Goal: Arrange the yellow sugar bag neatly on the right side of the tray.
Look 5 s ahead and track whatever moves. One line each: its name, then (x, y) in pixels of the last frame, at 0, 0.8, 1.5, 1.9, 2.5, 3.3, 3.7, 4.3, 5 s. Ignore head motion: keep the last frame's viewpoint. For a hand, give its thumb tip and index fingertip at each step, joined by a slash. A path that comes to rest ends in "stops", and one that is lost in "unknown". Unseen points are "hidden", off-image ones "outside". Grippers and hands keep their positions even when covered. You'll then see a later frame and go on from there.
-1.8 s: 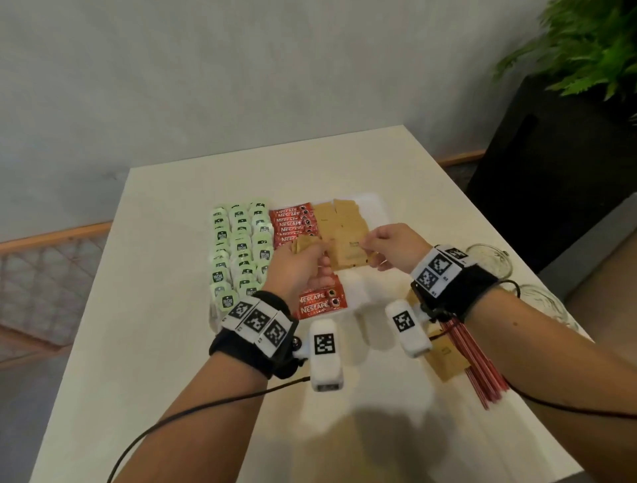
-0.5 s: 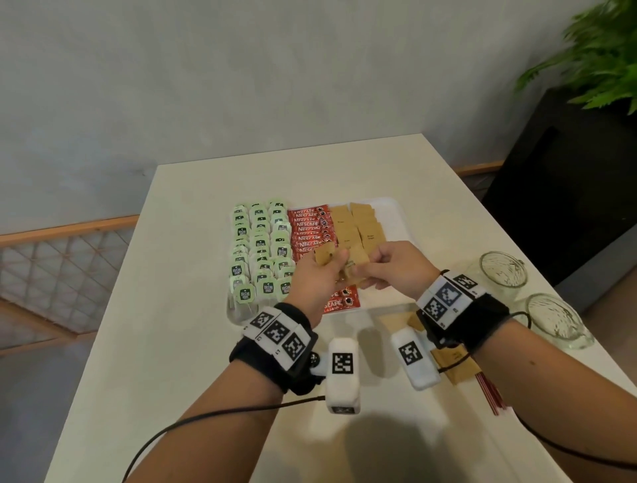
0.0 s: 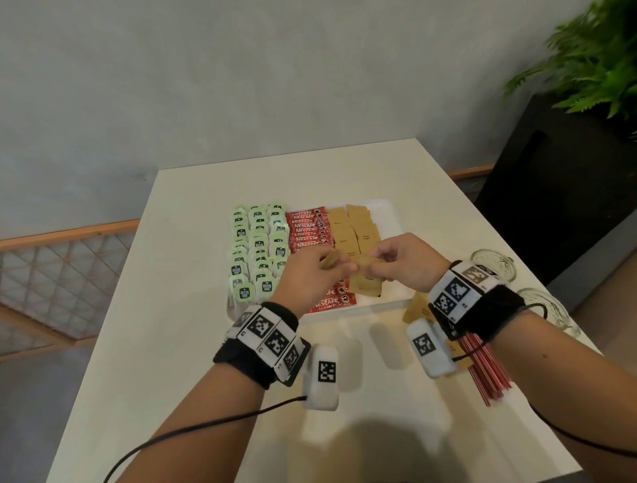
yellow sugar packet: (362, 263) (389, 262) (379, 264) stops
yellow sugar packet: (330, 260) (314, 260) (327, 256) (349, 248) (366, 277) (361, 270) stops
yellow sugar packet: (461, 357) (461, 357) (461, 357) (461, 357) (461, 357) (461, 357) (461, 357) (443, 351) (453, 355)
yellow sugar packet: hidden hidden hidden hidden hidden hidden (424, 311) (432, 314) (421, 334)
left hand: (354, 262)/(349, 266) (314, 246)/(325, 246) (315, 248)/(325, 249) (344, 248)/(344, 250) (341, 263)/(334, 252) (358, 272)/(356, 258) (398, 296)/(412, 259) (424, 309)/(425, 289) (411, 323)/(410, 328)
right hand: (366, 272)/(364, 271) (389, 253)/(396, 262) (380, 250)/(396, 263) (349, 253)/(354, 261) (367, 274)/(377, 278) (385, 267)/(381, 250) (449, 314)/(443, 296) (447, 367)/(446, 330) (446, 366)/(456, 354)

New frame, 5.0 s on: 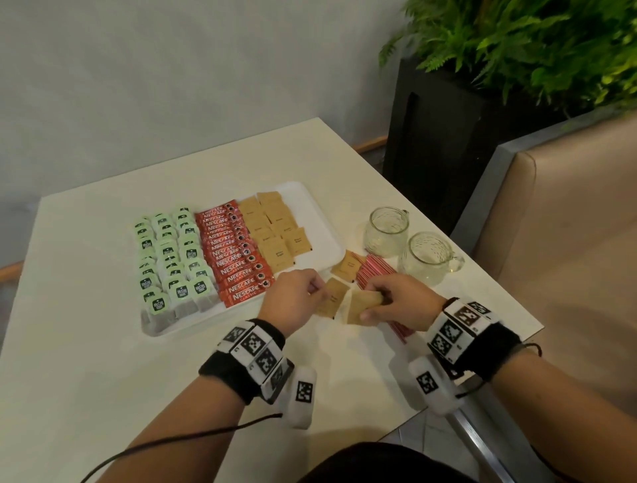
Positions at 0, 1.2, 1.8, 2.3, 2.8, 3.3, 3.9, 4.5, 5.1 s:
yellow sugar packet: (363, 307) (391, 304) (381, 298) (341, 284) (323, 287) (305, 268) (301, 259) (305, 255) (302, 254)
yellow sugar packet: (331, 297) (373, 306) (363, 299) (331, 294) (311, 299) (291, 285) (274, 265) (218, 267) (239, 252)
yellow sugar packet: (347, 266) (354, 269) (339, 277) (318, 292) (306, 293) (292, 291) (283, 277) (233, 273) (256, 260)
left hand: (326, 289)/(325, 294) (344, 285)/(350, 268) (350, 282)/(313, 271) (296, 287)/(306, 285) (300, 297)/(284, 300) (296, 253)/(310, 267) (289, 270)/(291, 261) (227, 263)/(232, 259) (250, 267)/(251, 248)
right hand: (361, 319)/(368, 306) (386, 306)/(399, 306) (382, 295)/(390, 295) (343, 282)/(351, 288) (326, 286)/(326, 287) (314, 258)/(307, 267) (308, 268)/(309, 273) (315, 253)/(314, 256) (302, 241)/(314, 246)

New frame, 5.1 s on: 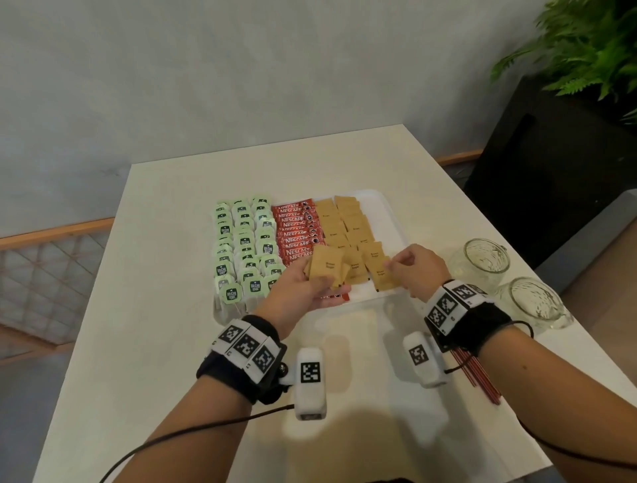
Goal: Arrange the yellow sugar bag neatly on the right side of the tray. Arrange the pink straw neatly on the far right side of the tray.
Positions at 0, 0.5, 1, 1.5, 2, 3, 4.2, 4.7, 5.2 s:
yellow sugar packet: (326, 262) (356, 261) (356, 274) (358, 276) (358, 276) hidden hidden hidden hidden
yellow sugar packet: (338, 272) (332, 275) (316, 274) (334, 269) (351, 251) (368, 280) (362, 281) stops
bundle of pink straws: (479, 374) (479, 374) (479, 374) (479, 374) (479, 374) (479, 374) (479, 374) (466, 349) (458, 354)
left hand: (332, 278)/(333, 257) (347, 279)/(340, 267) (316, 274)/(311, 263) (314, 265)/(326, 264) (350, 252)/(346, 249) (362, 278)/(361, 253) (339, 249)/(325, 227) (426, 332)/(432, 332) (426, 357)/(420, 358)
right hand: (384, 259)/(395, 266) (364, 256)/(370, 256) (355, 272)/(362, 257) (358, 240)/(360, 248) (354, 245)/(358, 247) (367, 280)/(376, 276) (401, 250)/(405, 228) (458, 312)/(449, 296) (474, 320)/(466, 306)

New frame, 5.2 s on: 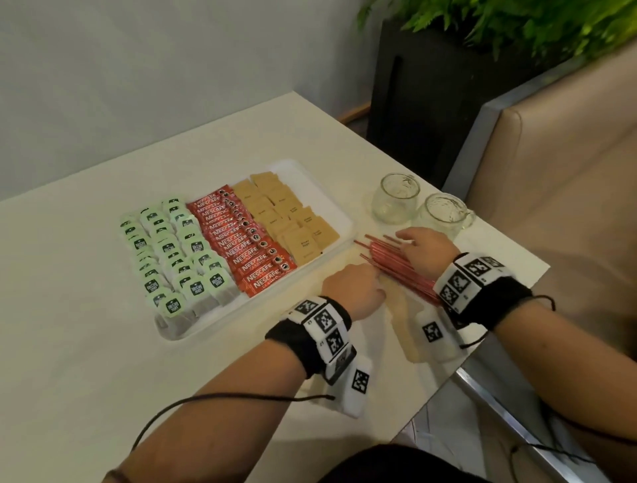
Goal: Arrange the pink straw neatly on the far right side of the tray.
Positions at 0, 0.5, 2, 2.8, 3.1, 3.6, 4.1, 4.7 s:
bundle of pink straws: (400, 267) (415, 277) (434, 219) outside hidden outside outside outside
bundle of pink straws: hidden (386, 307) (365, 282) stops
left hand: (378, 289)/(374, 292) (408, 295)/(390, 289) (375, 235)/(360, 238) (348, 29)/(364, 36) (381, 41)/(373, 49) (394, 70)/(373, 92) (394, 89)/(359, 61) (265, 104)/(272, 106)
right hand: (406, 244)/(397, 235) (404, 271)/(394, 276) (370, 232)/(364, 214) (362, 110)/(354, 6) (365, 108)/outside outside (370, 22)/(372, 79) (366, 48)/(385, 100)

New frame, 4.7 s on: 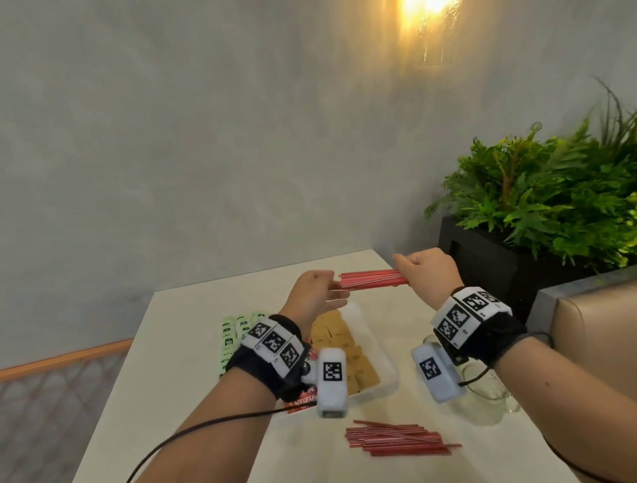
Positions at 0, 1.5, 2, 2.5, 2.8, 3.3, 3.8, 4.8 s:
bundle of pink straws: (376, 279) (339, 292) (342, 293) (353, 311) (360, 306) (353, 317) stops
left hand: (331, 275)/(337, 276) (356, 278)/(354, 286) (359, 280)/(356, 290) (367, 314)/(371, 320) (374, 313)/(355, 323) (362, 344)/(344, 312) (365, 338)/(346, 310) (365, 339)/(349, 304)
right hand: (400, 255)/(407, 288) (349, 336)/(356, 256) (342, 323)/(354, 254) (341, 295)/(350, 311) (349, 294)/(358, 305) (346, 308)/(353, 310) (354, 309)/(350, 303) (368, 331)/(369, 326)

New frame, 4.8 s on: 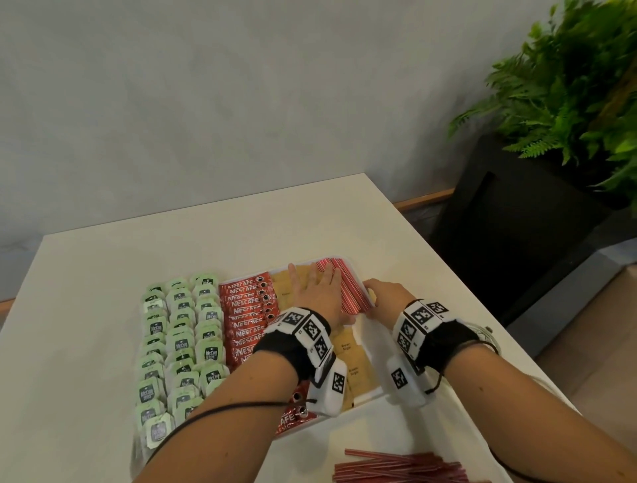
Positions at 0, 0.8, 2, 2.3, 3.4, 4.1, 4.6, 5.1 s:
bundle of pink straws: (400, 468) (400, 468) (409, 459) (414, 459) (400, 406) (461, 440) (445, 434) (458, 424)
left hand: (358, 314)/(336, 263) (379, 382)/(350, 297) outside/(381, 463) outside/(390, 453) (447, 409)/(456, 435) outside outside (474, 459)/(441, 433)
right hand: (362, 304)/(362, 293) (384, 380)/(389, 327) outside/(423, 468) outside/(431, 482) outside/(479, 427) (524, 461)/(528, 332) (495, 372)/(450, 338) (491, 399)/(467, 447)

